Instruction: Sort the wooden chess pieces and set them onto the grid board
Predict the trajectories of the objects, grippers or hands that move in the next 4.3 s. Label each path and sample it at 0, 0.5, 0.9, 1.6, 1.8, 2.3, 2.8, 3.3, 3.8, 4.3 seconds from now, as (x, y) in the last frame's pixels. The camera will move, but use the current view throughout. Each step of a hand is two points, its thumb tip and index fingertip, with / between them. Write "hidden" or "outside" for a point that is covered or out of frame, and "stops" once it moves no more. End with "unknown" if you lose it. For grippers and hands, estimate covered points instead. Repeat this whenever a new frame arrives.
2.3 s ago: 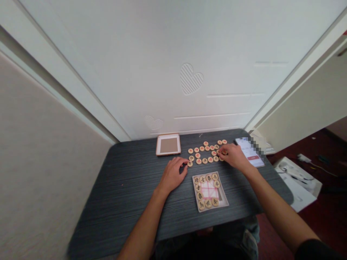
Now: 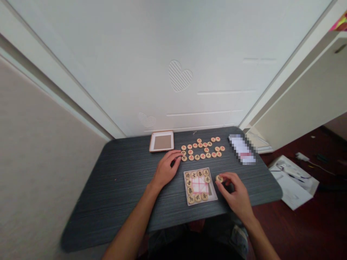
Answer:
round wooden chess piece with black character: (220, 178) (217, 184) (211, 182) (206, 187) (206, 187) (206, 186) (208, 186) stops
left hand: (181, 159)/(185, 156) (215, 186)/(215, 180) (211, 181)/(211, 181) (204, 187)/(208, 186) (204, 187)/(206, 187) (203, 187)/(206, 184) (205, 188)/(207, 187) (206, 188)/(208, 186) stops
right hand: (220, 183)/(220, 177) (219, 189)/(223, 192) (217, 189)/(219, 189) (211, 181)/(210, 172) (212, 181)/(210, 174) (215, 181)/(212, 178) (217, 184)/(213, 181) stops

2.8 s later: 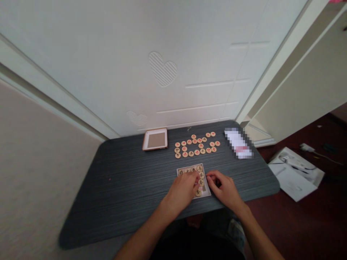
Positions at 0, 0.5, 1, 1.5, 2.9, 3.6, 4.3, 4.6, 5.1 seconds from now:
round wooden chess piece with black character: (203, 151) (203, 151) (203, 151) (203, 151) (203, 151) (200, 163) (203, 176) stops
left hand: (198, 185)/(200, 183) (199, 184)/(201, 182) (199, 183)/(202, 181) (200, 184)/(202, 181) (205, 156)/(204, 154) (202, 167)/(202, 162) (204, 182)/(203, 180) (200, 179)/(199, 178) (202, 179)/(201, 178)
right hand: (210, 180)/(207, 177) (210, 180)/(207, 178) (210, 180)/(207, 178) (210, 180)/(207, 177) (215, 174)/(212, 174) (215, 174)/(213, 173) (206, 177)/(206, 175) (205, 179)/(204, 176) (205, 182)/(202, 176)

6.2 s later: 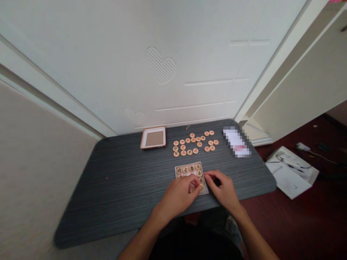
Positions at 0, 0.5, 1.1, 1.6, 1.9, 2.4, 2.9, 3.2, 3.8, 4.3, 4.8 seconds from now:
left hand: (200, 188)/(200, 187) (201, 188)/(200, 187) (202, 186)/(202, 187) (200, 185)/(201, 184) (202, 187)/(201, 185) (200, 184)/(199, 182) (196, 181)/(199, 179) (196, 182)/(199, 178) (197, 184)/(200, 179) (198, 184)/(200, 181) (202, 189)/(201, 182)

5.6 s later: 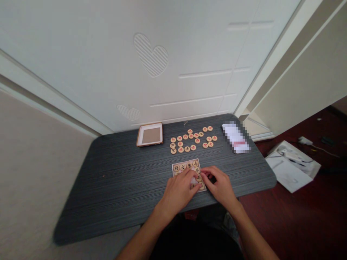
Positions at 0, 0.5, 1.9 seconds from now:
left hand: (199, 186)/(198, 179) (198, 186)/(199, 180) (176, 179)/(176, 166)

